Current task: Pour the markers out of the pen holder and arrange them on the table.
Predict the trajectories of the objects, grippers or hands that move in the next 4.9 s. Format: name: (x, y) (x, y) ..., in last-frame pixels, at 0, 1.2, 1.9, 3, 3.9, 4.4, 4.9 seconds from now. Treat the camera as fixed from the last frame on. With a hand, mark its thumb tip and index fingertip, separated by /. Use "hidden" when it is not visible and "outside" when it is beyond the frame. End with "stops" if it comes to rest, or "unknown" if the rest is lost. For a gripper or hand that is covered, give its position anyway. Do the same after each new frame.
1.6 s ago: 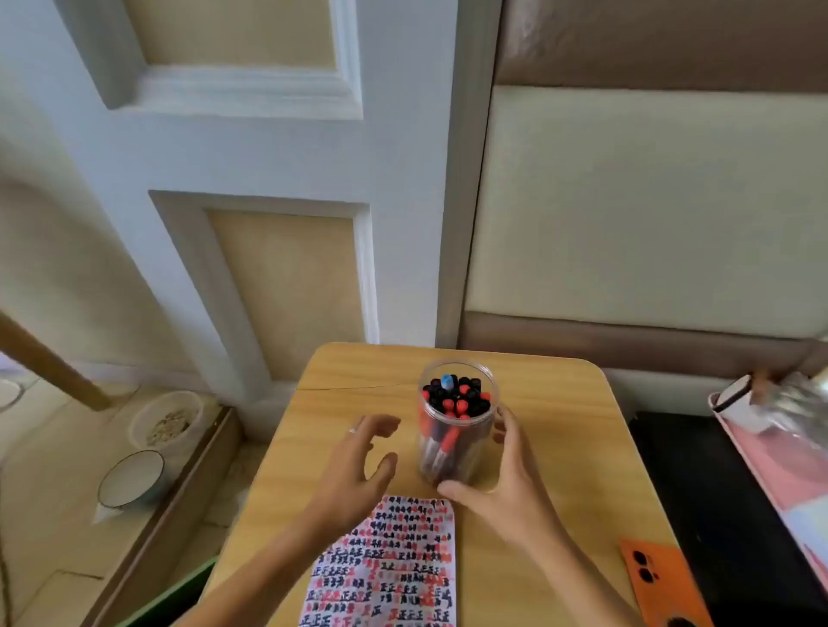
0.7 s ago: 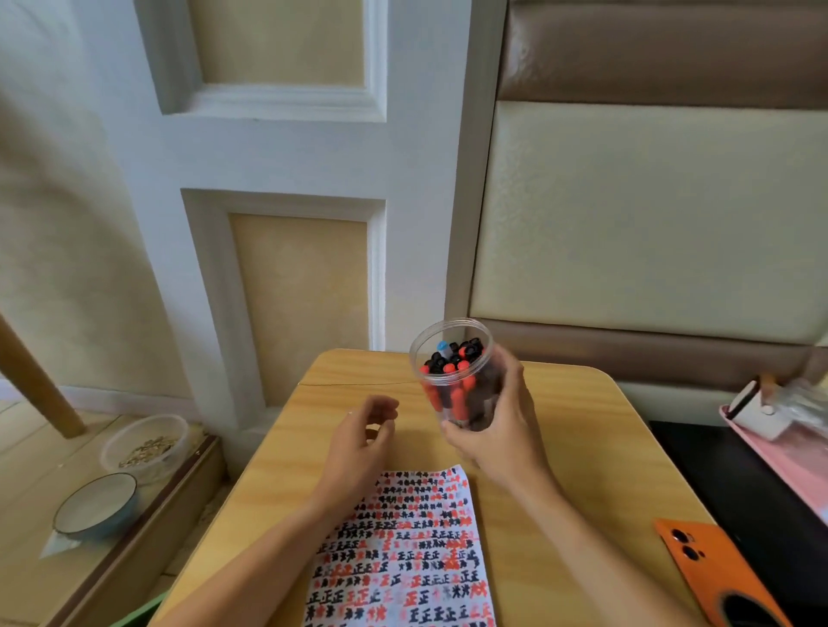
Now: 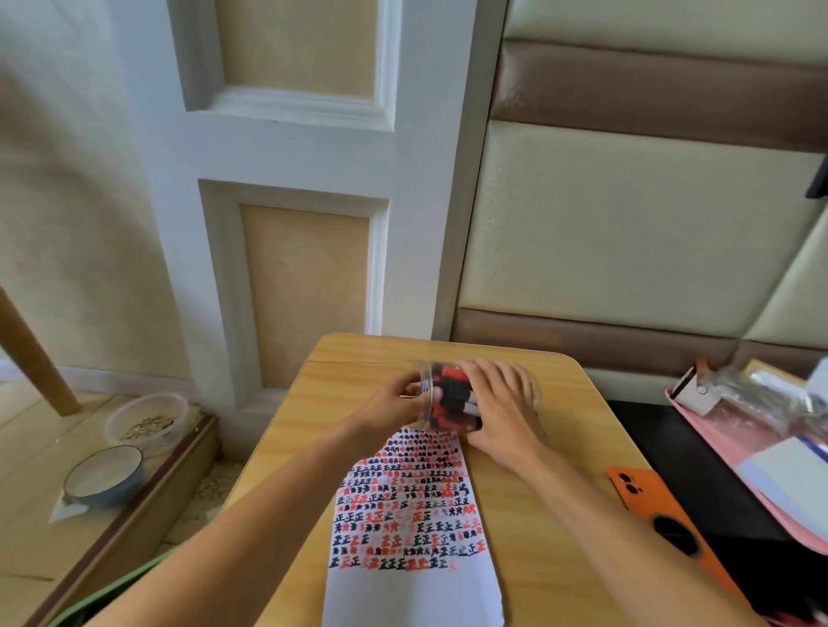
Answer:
clear plastic pen holder: (476, 397) (464, 385) (463, 378) (487, 379) (497, 376) (503, 376) (511, 382)
bunch of red and black markers: (457, 398) (436, 386) (431, 379) (428, 383) stops
left hand: (441, 392)/(440, 377) (405, 359)/(412, 364) (406, 353)/(412, 357) (377, 348)/(386, 365) (408, 416)/(412, 362) (410, 401)/(407, 362) (413, 401)/(410, 357)
right hand: (460, 428)/(458, 363) (456, 412)/(447, 348) (456, 406)/(447, 341) (475, 408)/(472, 341) (491, 409)/(482, 341) (498, 408)/(486, 340) (512, 421)/(499, 351)

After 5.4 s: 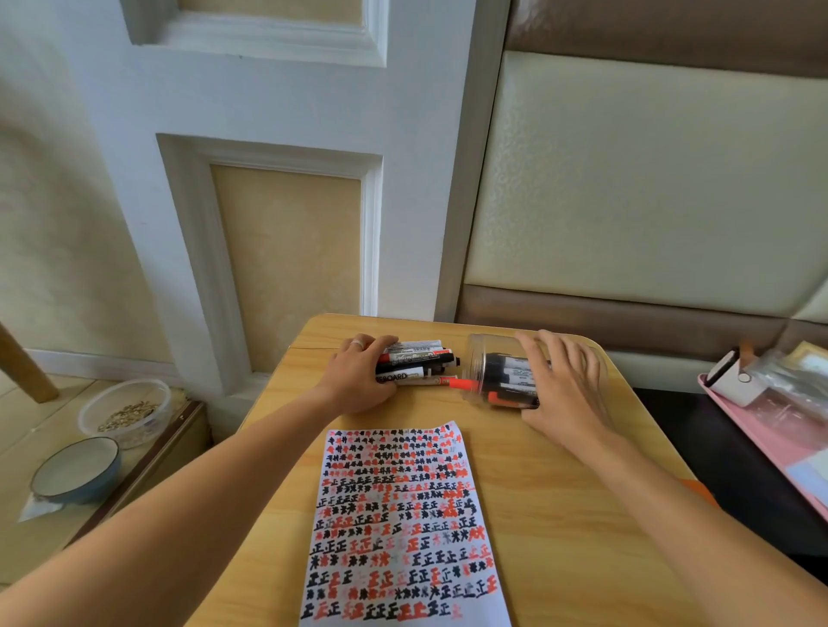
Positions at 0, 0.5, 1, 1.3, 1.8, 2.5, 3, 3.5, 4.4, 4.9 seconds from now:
clear plastic pen holder: (532, 372) (520, 377) (501, 374) (497, 375) (498, 381) (476, 363) (487, 358) (489, 364) (494, 377) (536, 374)
bunch of red and black markers: (415, 362) (415, 358) (411, 353) (404, 354) (402, 355) (422, 369) (427, 372) (426, 373) (420, 383) (418, 376)
left hand: (393, 382)/(395, 336) (403, 376)/(399, 328) (408, 385)/(403, 326) (384, 380)/(382, 354) (442, 389)/(449, 367) (415, 343)/(420, 352) (410, 349)/(416, 357) (431, 409)/(430, 363) (427, 420)/(425, 370) (407, 405)/(404, 370)
right hand: (525, 415)/(522, 337) (514, 415)/(507, 337) (492, 409)/(484, 331) (489, 411)/(482, 331) (490, 417)/(481, 336) (492, 403)/(453, 325) (503, 401)/(465, 319) (500, 402)/(468, 322) (496, 413)/(472, 328) (538, 417)/(520, 333)

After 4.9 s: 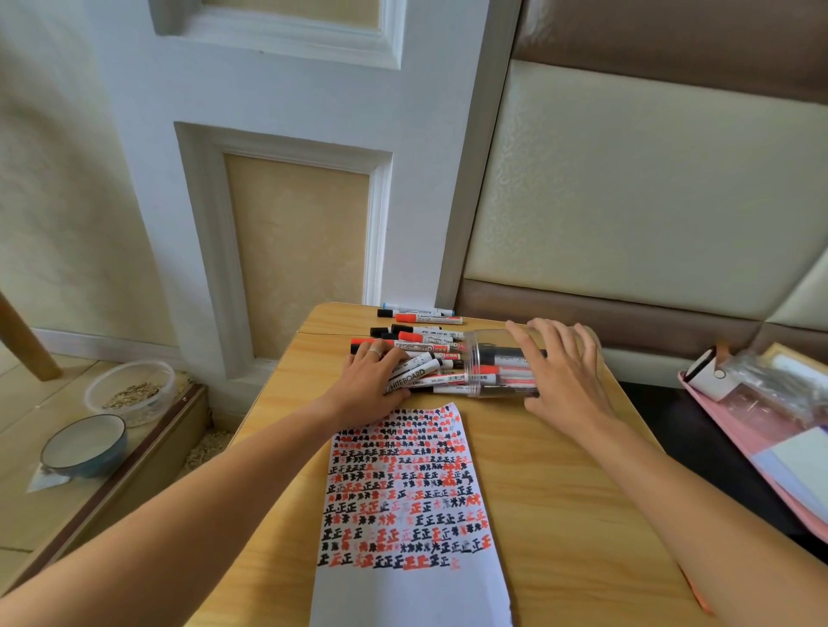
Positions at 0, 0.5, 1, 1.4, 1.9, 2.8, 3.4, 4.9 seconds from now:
clear plastic pen holder: (530, 362) (538, 363) (514, 360) (529, 364) (572, 353) (540, 353) (491, 357) (479, 367)
bunch of red and black markers: (420, 361) (423, 360) (421, 355) (422, 355) (426, 356) (425, 354) (410, 339) (410, 339)
left hand: (410, 388)/(408, 355) (414, 385)/(411, 355) (437, 396)/(413, 353) (425, 387)/(419, 355) (415, 394)/(421, 351) (438, 404)/(428, 353) (455, 379)/(458, 346) (451, 388)/(459, 380)
right hand: (530, 402)/(517, 324) (536, 405)/(525, 325) (519, 398)/(499, 326) (530, 400)/(513, 325) (569, 396)/(558, 318) (538, 398)/(528, 315) (493, 395)/(476, 315) (483, 403)/(465, 327)

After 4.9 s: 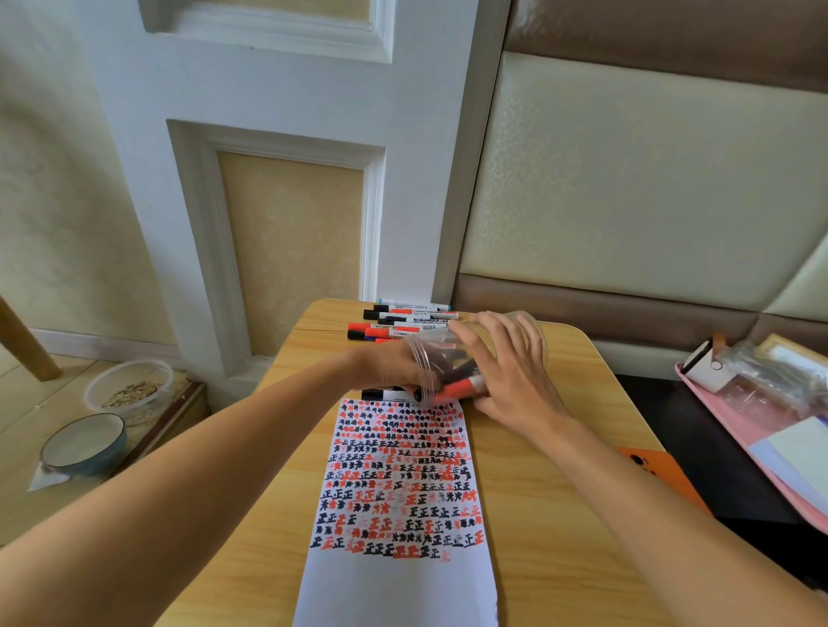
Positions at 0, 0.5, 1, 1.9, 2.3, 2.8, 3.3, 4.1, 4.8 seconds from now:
clear plastic pen holder: (474, 361) (473, 358) (472, 360) (477, 362) (483, 364) (521, 357) (546, 335) (549, 348) (549, 348)
bunch of red and black markers: (406, 334) (406, 334) (419, 350) (427, 354) (429, 355) (435, 353) (422, 348) (422, 355) (413, 354)
left hand: (445, 382)/(454, 374) (461, 391)/(455, 376) (459, 390)/(451, 383) (459, 400)/(470, 371) (457, 394)/(454, 383) (442, 375)/(445, 366) (400, 359)/(396, 352) (407, 365)/(422, 337) (395, 380)/(402, 352)
right hand: (478, 396)/(459, 321) (478, 394)/(457, 321) (479, 395)/(456, 323) (485, 402)/(463, 326) (487, 403)/(466, 326) (519, 400)/(509, 321) (517, 370)/(586, 313) (458, 389)/(460, 385) (435, 412)/(437, 401)

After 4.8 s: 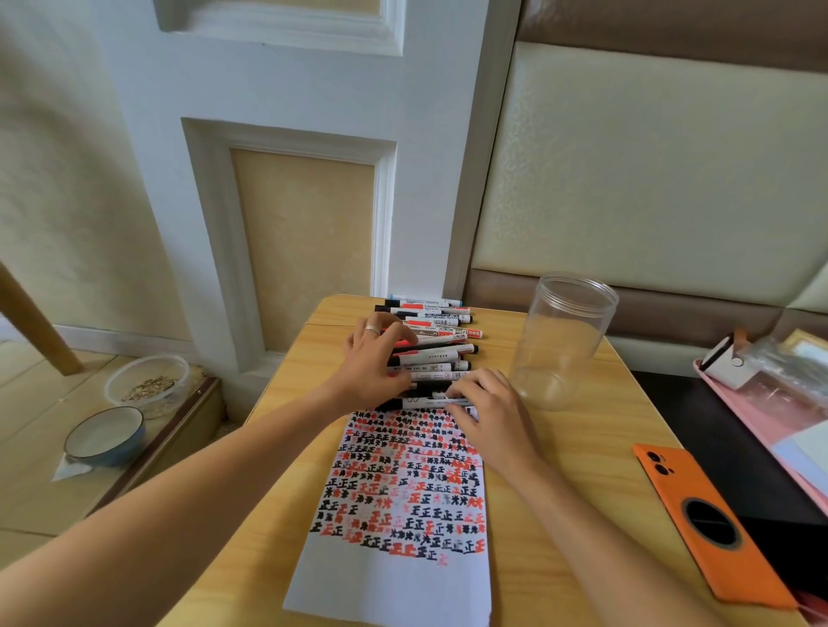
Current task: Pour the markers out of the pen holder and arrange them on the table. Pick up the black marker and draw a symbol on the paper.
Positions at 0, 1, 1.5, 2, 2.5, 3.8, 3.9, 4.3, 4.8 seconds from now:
black-capped white marker: (427, 403) (436, 435) (475, 483) (469, 501) (501, 492) (567, 533) stops
left hand: (407, 374)/(413, 347) (409, 429)/(412, 424) (421, 457)/(409, 482) (417, 467)/(400, 486) (394, 486)/(389, 469) (456, 508)/(443, 452) (459, 509)/(442, 452) (469, 522)/(441, 453) (464, 521)/(450, 446)
right hand: (447, 406)/(449, 396) (444, 437)/(444, 421) (429, 480)/(429, 464) (408, 486)/(419, 468) (468, 483)/(452, 454) (496, 501)/(512, 511) (500, 506)/(518, 520) (498, 517)/(523, 530) (502, 516)/(526, 532)

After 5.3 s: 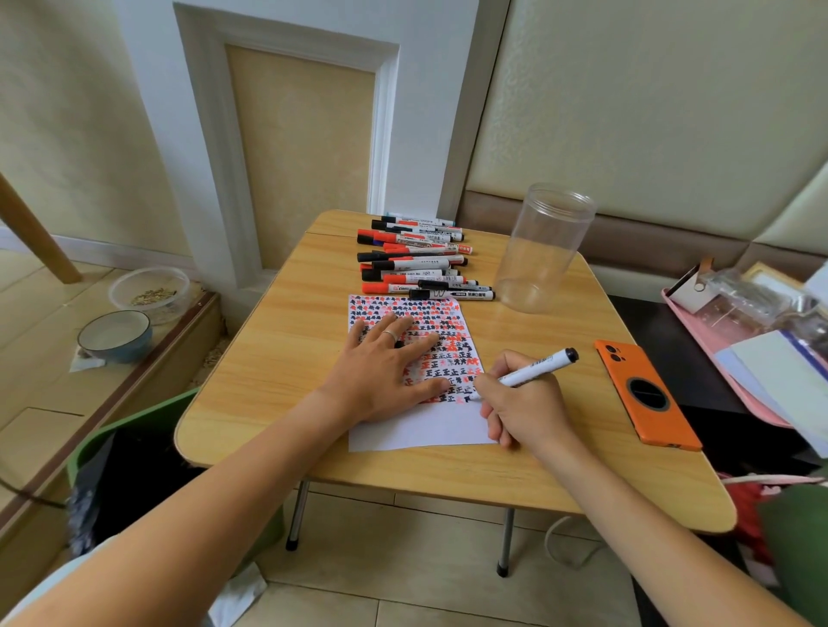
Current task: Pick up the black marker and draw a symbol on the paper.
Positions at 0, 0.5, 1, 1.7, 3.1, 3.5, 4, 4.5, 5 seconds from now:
black-capped white marker: (525, 374) (524, 375) (526, 371) (526, 354) (435, 362) (431, 360) (510, 339) (520, 338) (517, 328)
left hand: (446, 378)/(437, 329) (445, 378)/(438, 329) (431, 359)/(435, 325) (393, 356)/(395, 344) (428, 364)/(416, 361) (424, 358)/(408, 360) (407, 342)/(404, 307) (399, 351)/(395, 319) (397, 349)/(398, 314)
right hand: (477, 377)/(492, 387) (475, 381)/(491, 390) (477, 379)/(494, 388) (461, 350)/(472, 357) (440, 375)/(439, 364) (432, 368)/(435, 367) (512, 355)/(516, 343) (528, 333)/(541, 329) (428, 283)/(427, 272)

